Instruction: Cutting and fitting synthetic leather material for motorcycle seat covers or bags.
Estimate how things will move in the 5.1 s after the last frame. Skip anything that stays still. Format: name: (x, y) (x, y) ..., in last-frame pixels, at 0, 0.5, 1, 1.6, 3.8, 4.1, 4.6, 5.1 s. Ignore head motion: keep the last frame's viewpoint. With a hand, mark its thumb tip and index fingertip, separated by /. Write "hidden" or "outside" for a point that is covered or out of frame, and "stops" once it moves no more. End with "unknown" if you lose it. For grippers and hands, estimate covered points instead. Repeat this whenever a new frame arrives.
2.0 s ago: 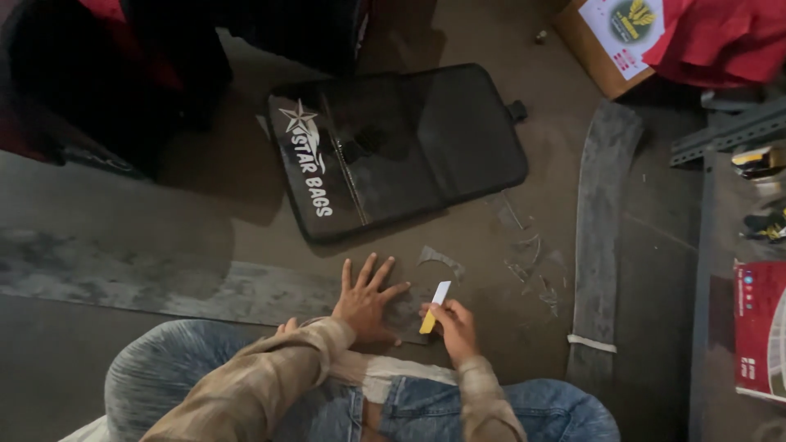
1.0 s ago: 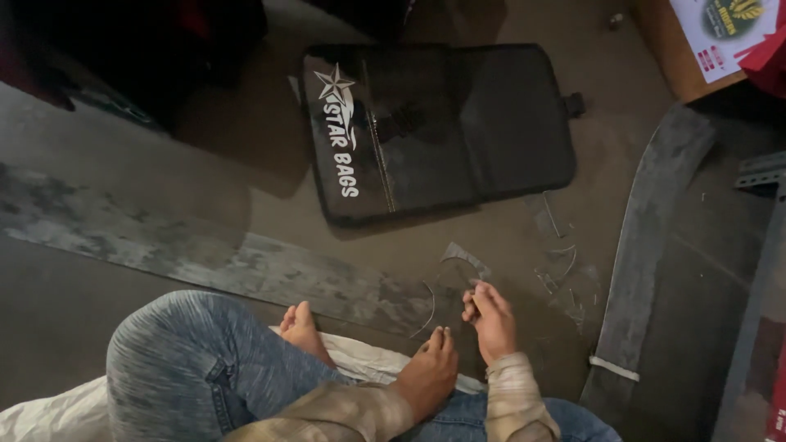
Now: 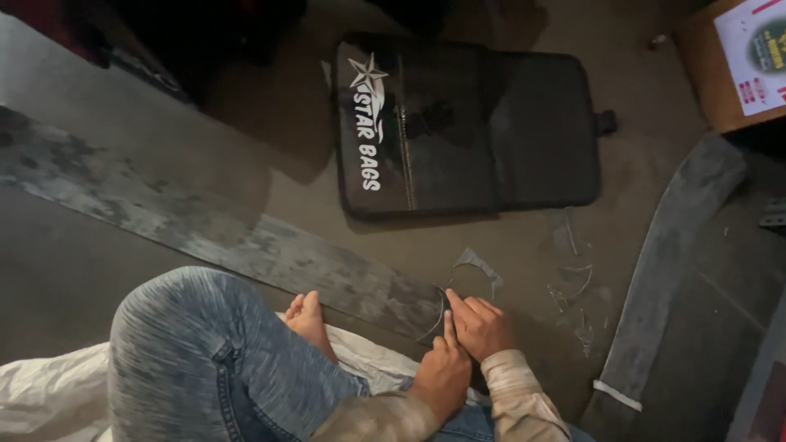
yellow-handled cutter blade: hidden hidden hidden hidden (465, 338) (496, 322) (511, 328) hidden
long mottled gray leather strip: (230, 233) (230, 233) (230, 233) (230, 233) (230, 233) (230, 233) (238, 237) (247, 253)
left hand: (455, 374)/(451, 345) (462, 375)/(454, 340) (463, 368)/(458, 346) (467, 363)/(464, 356) (493, 318)/(489, 286) (519, 328)/(517, 312) (453, 377)/(450, 363) (418, 371)/(429, 311)
right hand: (456, 310)/(449, 291) (453, 308)/(444, 285) (453, 308)/(446, 287) (459, 306)/(454, 294) (462, 321)/(464, 328) (497, 306)/(492, 305) (517, 318)/(518, 311) (472, 307)/(471, 289)

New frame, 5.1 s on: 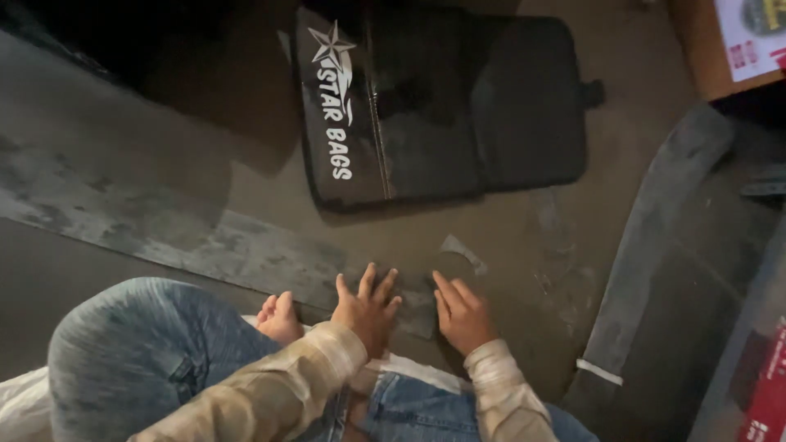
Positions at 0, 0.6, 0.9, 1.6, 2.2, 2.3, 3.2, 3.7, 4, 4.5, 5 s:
yellow-handled cutter blade: hidden hidden hidden hidden hidden hidden hidden hidden hidden (432, 329) (395, 361)
left hand: (386, 356)/(398, 295) (385, 357)/(404, 295) (386, 356)/(405, 295) (389, 357)/(407, 296) (389, 353)/(406, 297) (388, 348)/(407, 297) (391, 358)/(409, 299) (392, 360)/(410, 300) (392, 361)/(410, 301) (392, 363)/(409, 302) (396, 321)/(415, 299)
right hand: (440, 291)/(440, 272) (437, 285)/(428, 267) (439, 283)/(427, 264) (442, 289)/(429, 269) (446, 295)/(434, 273) (446, 295)/(434, 275) (444, 307)/(441, 289) (444, 314)/(444, 295) (442, 322)/(444, 305) (433, 331)/(439, 316) (417, 339)/(420, 335)

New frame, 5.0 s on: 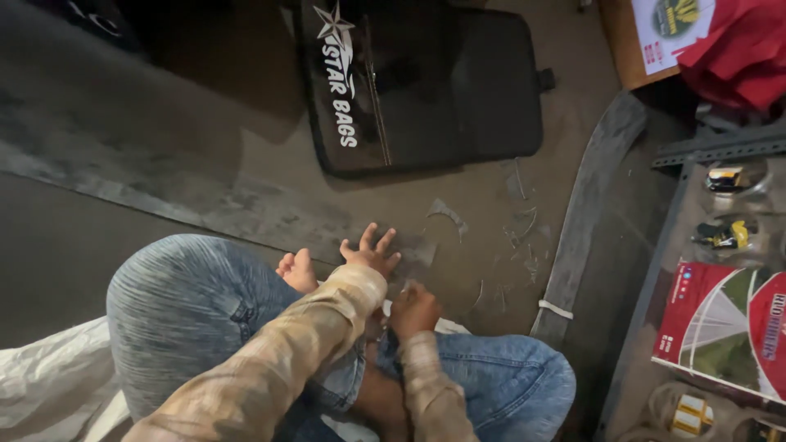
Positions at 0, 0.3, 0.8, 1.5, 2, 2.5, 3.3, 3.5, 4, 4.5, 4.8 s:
yellow-handled cutter blade: (387, 308) (386, 311) (475, 278) (469, 260) stops
long mottled gray leather strip: (221, 206) (221, 206) (217, 213) (242, 174) (248, 173) (240, 167) (230, 167) (235, 177) (243, 188) (223, 207) (223, 203)
left hand: (381, 278)/(397, 257) (389, 281)/(396, 258) (386, 275)/(393, 245) (408, 262)/(404, 254) (399, 258)/(394, 254) (388, 261)/(387, 259) (386, 265)/(375, 254) (394, 256)/(384, 251) (398, 245)/(388, 243) stops
right hand: (402, 291)/(405, 288) (399, 300)/(402, 294) (452, 277)/(449, 274) (420, 280)/(410, 274) (393, 282)/(414, 263) (383, 284)/(396, 273) (385, 275)/(410, 251) (388, 271)/(413, 246) (391, 262)/(412, 242) (384, 264)/(411, 240) (392, 261)/(408, 248)

